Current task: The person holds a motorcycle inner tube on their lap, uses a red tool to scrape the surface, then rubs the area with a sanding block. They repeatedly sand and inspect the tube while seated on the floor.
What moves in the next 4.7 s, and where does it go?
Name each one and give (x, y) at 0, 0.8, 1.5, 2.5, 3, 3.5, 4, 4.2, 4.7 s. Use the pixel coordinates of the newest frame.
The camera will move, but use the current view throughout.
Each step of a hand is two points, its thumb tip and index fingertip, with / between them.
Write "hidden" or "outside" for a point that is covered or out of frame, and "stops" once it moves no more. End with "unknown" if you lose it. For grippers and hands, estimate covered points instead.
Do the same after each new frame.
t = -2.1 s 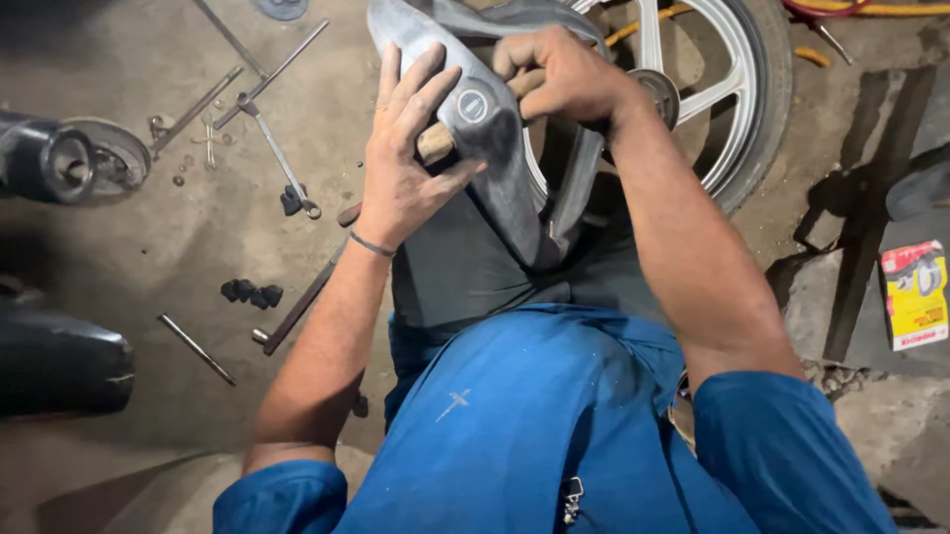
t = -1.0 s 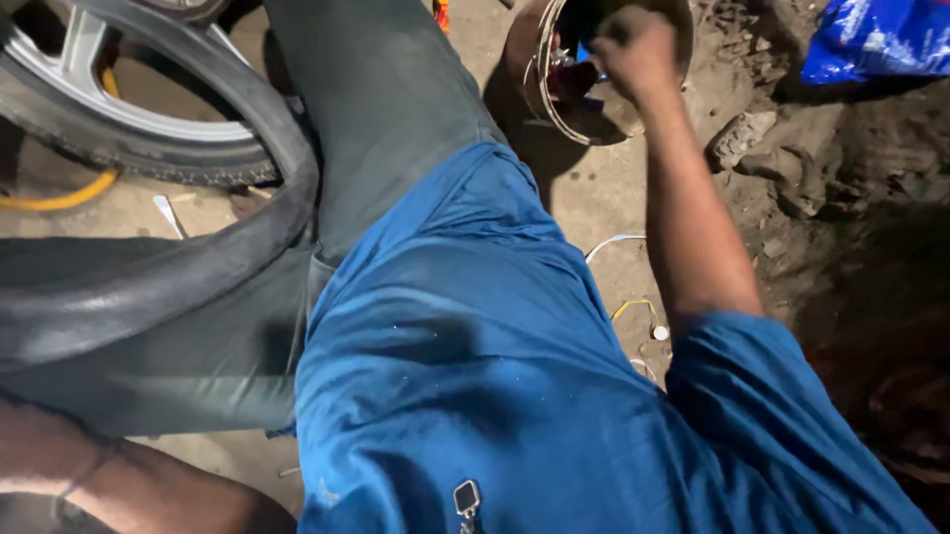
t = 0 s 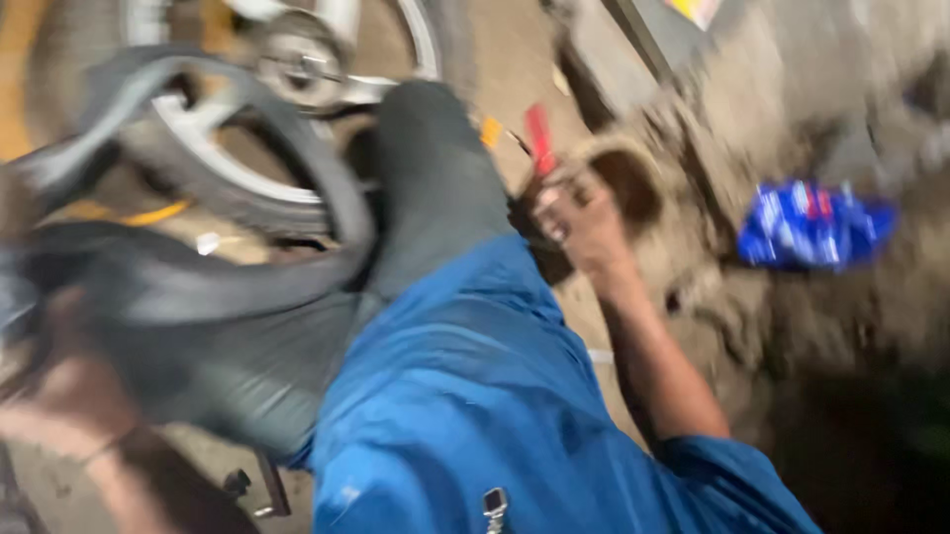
grey rubber inner tube: (104, 274) outside outside outside outside outside outside outside outside
red-handled screwdriver: (543, 156) outside (14, 245) outside (25, 214) outside outside (83, 336) outside
left hand: (93, 304)/(51, 301) outside outside outside outside outside outside outside outside
right hand: (547, 201)/(554, 195) (43, 365)/(72, 346) (108, 300)/(109, 290) (88, 365)/(105, 343) (93, 313)/(103, 321) (62, 377)/(89, 371) (93, 421)/(101, 412) (82, 406)/(85, 408) (66, 405)/(108, 379)

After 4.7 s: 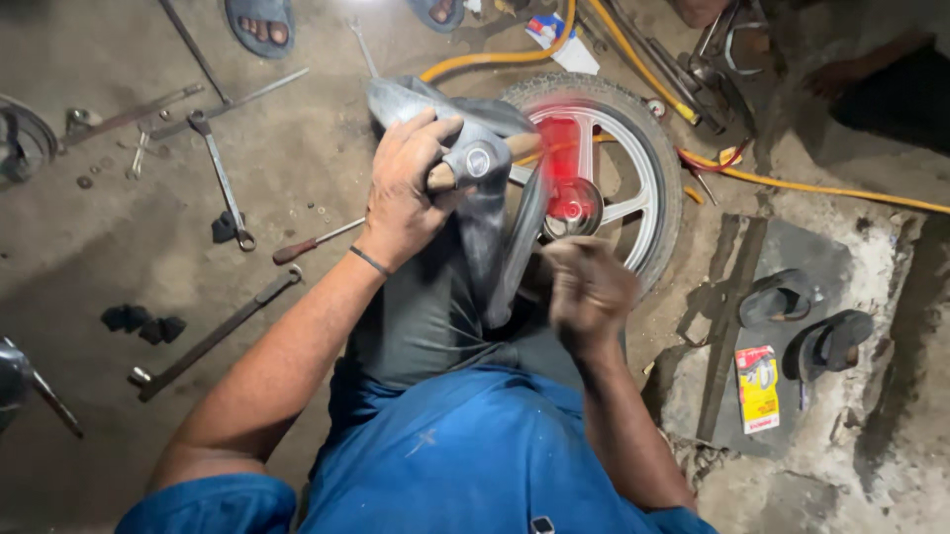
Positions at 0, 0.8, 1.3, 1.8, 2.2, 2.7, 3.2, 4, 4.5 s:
grey rubber inner tube: (482, 185) (478, 190) (476, 185) (477, 189) (475, 194) (489, 189) (477, 196) (479, 184) (468, 160)
red-handled screwdriver: (566, 193) (505, 201) (629, 205) (586, 179) (578, 201) (576, 179) (507, 206) (664, 405) (664, 405)
wooden sanding stick: (482, 160) (489, 157) (490, 154) (492, 157) (516, 153) (555, 159) (544, 159) (531, 169) (506, 130)
left hand: (468, 188)/(453, 134) (448, 179)/(459, 126) (463, 188)/(452, 138) (446, 178)/(459, 120) (458, 185)/(461, 128) (473, 185)/(473, 128) (465, 185)/(467, 127) (470, 198)/(463, 137) (442, 166)/(392, 143)
right hand: (554, 244)/(549, 251) (527, 249)/(536, 257) (574, 235)/(568, 244) (574, 229)/(564, 233) (567, 233)/(561, 243) (559, 240)/(553, 241) (508, 252)/(521, 262) (652, 270)/(657, 254) (524, 169)/(510, 142)

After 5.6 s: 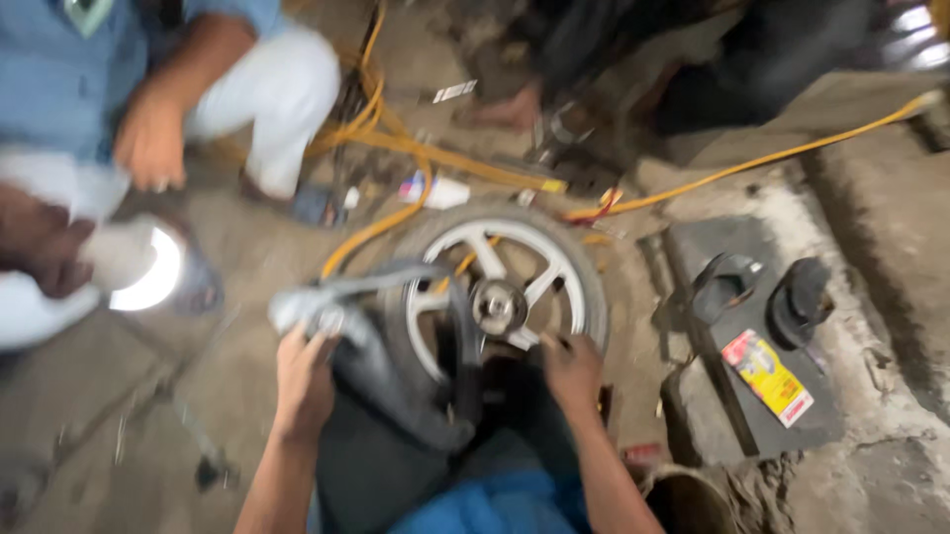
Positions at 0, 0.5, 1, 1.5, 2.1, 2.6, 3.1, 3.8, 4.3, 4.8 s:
grey rubber inner tube: (344, 334) (350, 330) (355, 340) (351, 332) (341, 329) (334, 338) (332, 328) (324, 327) (326, 324) (341, 343)
left hand: (335, 332)/(344, 324) (340, 334)/(339, 341) (341, 335)/(348, 319) (342, 332)/(347, 322) (343, 337)/(347, 325) (337, 345)/(341, 330) (330, 341)/(338, 328) (322, 339)/(331, 328) (336, 339)/(338, 324) (327, 350)/(330, 335)
right hand: (545, 339)/(556, 334) (374, 381)/(392, 378) (375, 386)/(383, 366) (377, 390)/(396, 377) (350, 329)/(378, 341) (348, 328)/(379, 343) (344, 332)/(374, 342) (340, 327)/(371, 339) (343, 325)/(373, 339) (403, 331)/(430, 286)

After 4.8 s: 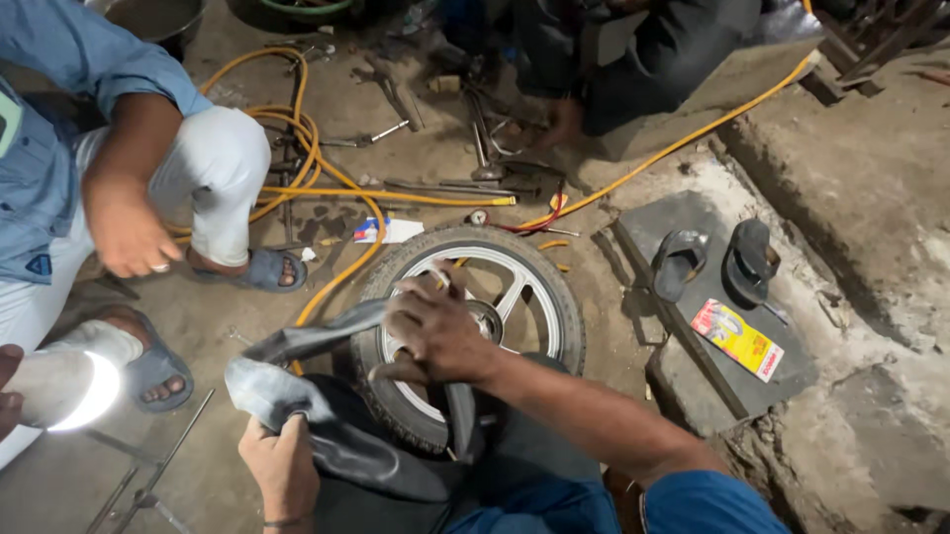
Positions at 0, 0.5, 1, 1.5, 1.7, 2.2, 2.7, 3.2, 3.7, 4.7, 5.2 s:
left hand: (295, 417)/(296, 400) (312, 403)/(313, 388) (309, 412)/(308, 394) (301, 420)/(304, 400) (298, 420)/(302, 399) (303, 419)/(304, 399) (304, 420)/(305, 401) (306, 418)/(308, 400) (312, 416)/(307, 399) (307, 412)/(307, 394) (304, 413)/(310, 398)
right hand: (371, 384)/(392, 332) (323, 403)/(336, 374) (321, 402)/(334, 387) (320, 411)/(338, 394) (318, 407)/(337, 392) (318, 410)/(336, 398) (319, 410)/(336, 396) (320, 409)/(335, 392) (320, 408)/(338, 394) (321, 405)/(336, 389) (324, 406)/(341, 397)

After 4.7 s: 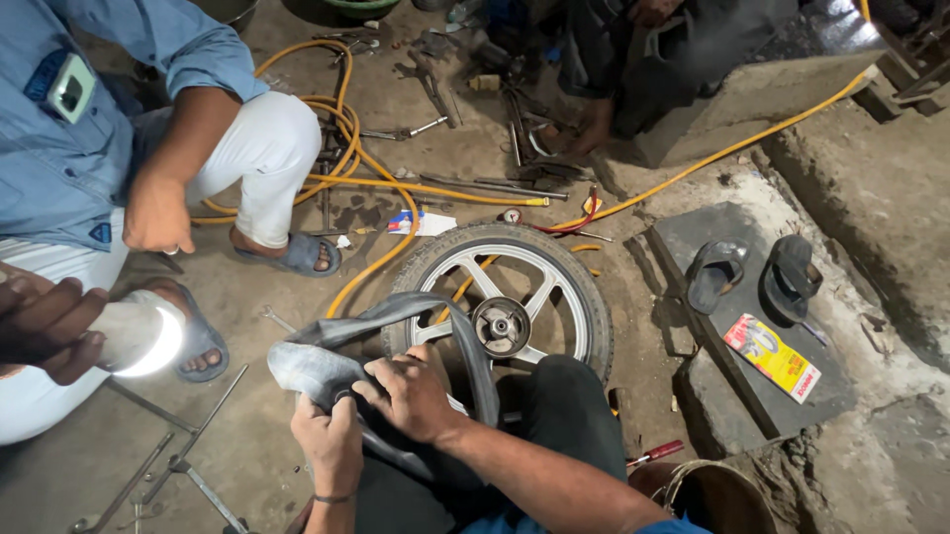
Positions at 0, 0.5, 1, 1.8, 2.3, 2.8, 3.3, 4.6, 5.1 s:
right hand: (355, 386)/(369, 372) (358, 388)/(374, 380) (356, 387)/(370, 380) (347, 396)/(360, 386) (349, 391)/(362, 381) (387, 356)/(393, 331) (363, 364)/(384, 367) (358, 386)/(386, 385) (357, 381)/(384, 381)

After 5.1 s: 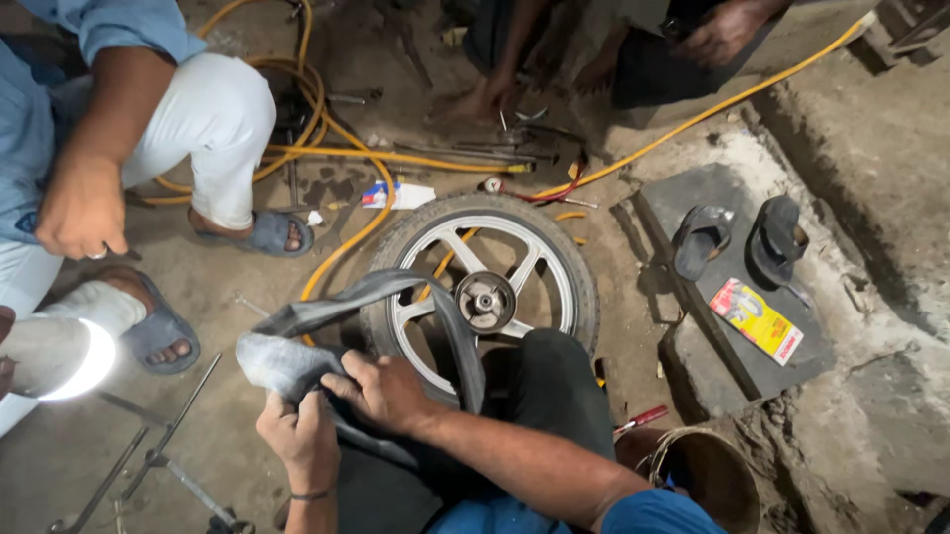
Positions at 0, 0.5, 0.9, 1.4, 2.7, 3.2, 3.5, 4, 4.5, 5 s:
grey rubber inner tube: (312, 374) (308, 383) (313, 381) (311, 377) (325, 398) (319, 401) (318, 398) (322, 399) stops
left hand: (311, 387)/(313, 371) (304, 404)/(308, 376) (308, 398)/(308, 374) (306, 392)/(309, 374) (315, 410)/(311, 412) (325, 409)/(315, 415) (329, 408)/(317, 411) (324, 407)/(312, 410) (329, 408)/(316, 416) (327, 410)/(315, 417)
right hand: (327, 378)/(357, 375) (317, 390)/(347, 386) (323, 385)/(349, 379) (323, 384)/(348, 377) (339, 370)/(338, 366) (328, 405)/(321, 398) (333, 400)/(332, 390) stops

